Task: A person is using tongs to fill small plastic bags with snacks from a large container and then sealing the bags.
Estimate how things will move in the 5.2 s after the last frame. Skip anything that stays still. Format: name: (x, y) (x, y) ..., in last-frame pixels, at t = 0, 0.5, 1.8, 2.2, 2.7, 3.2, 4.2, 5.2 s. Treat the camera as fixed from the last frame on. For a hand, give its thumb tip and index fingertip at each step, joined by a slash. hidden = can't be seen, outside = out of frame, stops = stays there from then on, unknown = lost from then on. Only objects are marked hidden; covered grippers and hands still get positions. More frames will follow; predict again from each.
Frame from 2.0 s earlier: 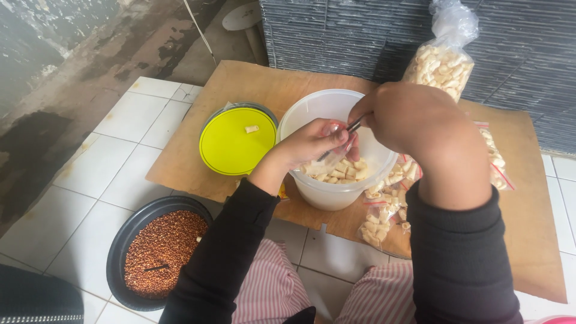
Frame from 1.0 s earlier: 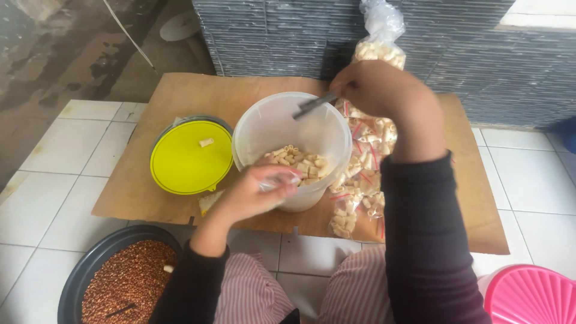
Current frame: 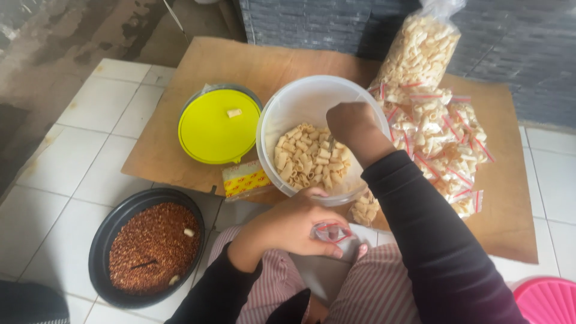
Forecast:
metal tongs: hidden hidden (337, 124) (359, 89) (352, 93) (344, 96) (334, 121) (330, 127)
small clear zip bag with red strip: (330, 234) (316, 217) (301, 166) (317, 189) (321, 213) (302, 191) (302, 158) (291, 185)
left hand: (340, 258)/(347, 229) (326, 246)/(337, 218) (325, 167)/(334, 150) (332, 208)/(343, 189) (332, 240)/(343, 209) (323, 206)/(334, 192) (325, 150)/(324, 148) (306, 196)/(318, 194)
right hand: (338, 123)/(341, 125) (337, 128)/(341, 132) (367, 108)/(348, 118) (384, 76)/(368, 80) (335, 119)/(338, 123) (375, 78)/(358, 82) (368, 104)/(345, 108) (333, 115)/(335, 118)

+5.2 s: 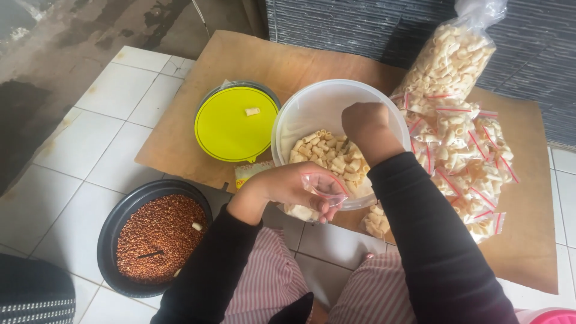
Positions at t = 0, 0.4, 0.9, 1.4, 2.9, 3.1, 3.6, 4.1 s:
metal tongs: (355, 134) (352, 134) (356, 131) (395, 102) (413, 92) (391, 92) (342, 126) (337, 126)
small clear zip bag with red strip: (315, 195) (316, 196) (317, 192) (321, 173) (317, 158) (317, 187) (321, 212) (326, 216)
left hand: (331, 210)/(342, 207) (328, 208)/(340, 207) (332, 194)/(344, 196) (344, 165)/(357, 167) (318, 130)/(330, 139) (332, 171)/(310, 189) (331, 212)/(308, 217) (341, 210)/(322, 216)
right hand: (356, 120)/(357, 123) (367, 113)/(369, 119) (375, 109)/(376, 113) (457, 81)/(429, 78) (460, 87)/(432, 73) (435, 80)/(404, 82) (356, 122)/(355, 124) (356, 120)/(355, 125)

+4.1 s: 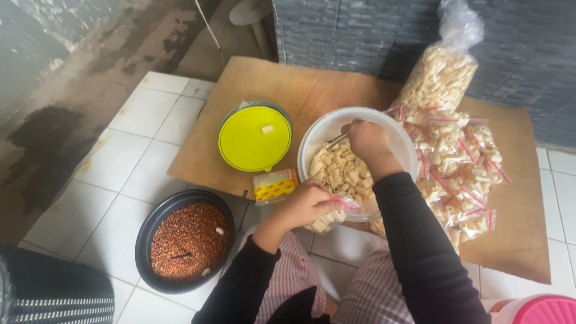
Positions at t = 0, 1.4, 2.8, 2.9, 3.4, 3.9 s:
metal tongs: (339, 139) (359, 115) (365, 136) (360, 137) (380, 131) (384, 122)
small clear zip bag with red strip: (332, 212) (321, 139) (331, 148) (332, 149) (333, 143) (326, 145)
left hand: (343, 206)/(329, 213) (324, 118)/(329, 140) (334, 121)/(352, 120) (337, 123)/(354, 123) (338, 119)/(357, 122) (316, 115)/(340, 117)
right hand: (355, 133)/(355, 138) (390, 122)/(381, 112) (386, 133)/(376, 128) (378, 134)/(370, 128) (402, 128)/(391, 129) (417, 120)/(406, 118)

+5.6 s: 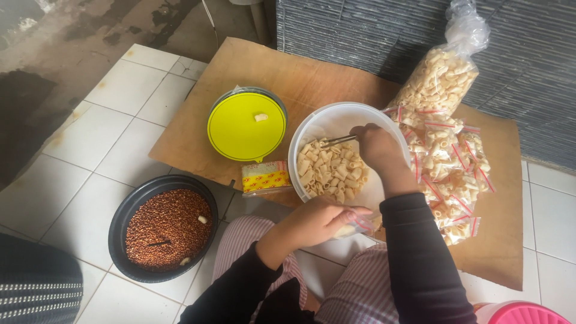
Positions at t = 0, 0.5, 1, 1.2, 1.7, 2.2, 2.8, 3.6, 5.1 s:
metal tongs: (342, 140) (399, 125) (411, 134) (414, 132) (407, 134) (407, 130) (397, 107) (492, 149) (488, 177)
small clear zip bag with red strip: (354, 226) (340, 186) (337, 163) (338, 156) (346, 148) (344, 144) (346, 134) (404, 164) (422, 189)
left hand: (356, 211)/(373, 210) (345, 164)/(362, 173) (344, 130)/(352, 153) (347, 125)/(354, 141) (375, 155)/(370, 132) (360, 133)/(363, 130) (356, 110)/(354, 113) (403, 140)/(402, 132) (433, 174)/(433, 169)
right hand: (360, 136)/(354, 134) (437, 126)/(423, 123) (449, 134)/(435, 129) (451, 131)/(438, 120) (442, 130)/(430, 119) (446, 132)/(433, 120) (392, 142)/(383, 135) (432, 150)/(436, 150) (426, 174)/(431, 171)

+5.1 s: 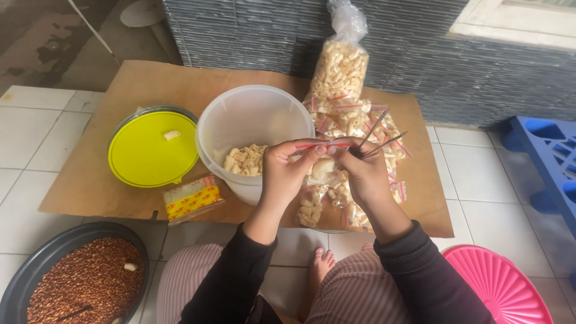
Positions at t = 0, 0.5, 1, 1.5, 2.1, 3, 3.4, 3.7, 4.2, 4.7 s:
metal tongs: (376, 138) (409, 142) (422, 146) (412, 140) (412, 133) (284, 111) (195, 118) (201, 117) (206, 118) (201, 122)
small clear zip bag with red strip: (324, 164) (355, 168) (373, 174) (368, 177) (348, 157) hidden hidden hidden hidden hidden
left hand: (328, 146)/(326, 141) (354, 150)/(353, 144) (371, 156)/(372, 153) (354, 165)/(353, 162) (343, 144)/(344, 140) (225, 209)/(223, 206) (192, 214)/(194, 213) (203, 214)/(201, 203) (195, 204)/(191, 205) (191, 208)/(184, 212)
right hand: (325, 149)/(329, 145) (359, 151)/(363, 148) (368, 159)/(373, 157) (376, 159)/(379, 160) (387, 151)/(381, 152) (266, 147)/(258, 150) (185, 159)/(179, 168) (192, 151)/(187, 162) (196, 153)/(192, 162) (194, 157)/(190, 167)

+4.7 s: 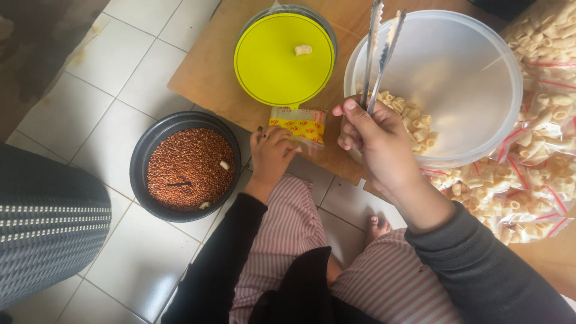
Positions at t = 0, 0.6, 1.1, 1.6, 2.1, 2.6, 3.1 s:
metal tongs: (378, 59) (300, 172) (336, 142) (348, 160) (363, 158) (387, 141) (354, 250)
small clear zip bag with red strip: (301, 146) (285, 168) (314, 163) (345, 178) (347, 180) (352, 182) (356, 208)
left hand: (297, 143)/(290, 145) (279, 171)/(264, 185) (303, 163)/(291, 173) (355, 177)/(348, 184) (337, 198)/(332, 200) (379, 198)/(355, 141) (378, 236)/(384, 187)
right hand: (348, 105)/(335, 115) (303, 193)/(301, 168) (334, 164)/(333, 158) (350, 187)/(352, 183) (377, 177)/(370, 175) (362, 179)/(361, 175) (357, 206)/(360, 207)

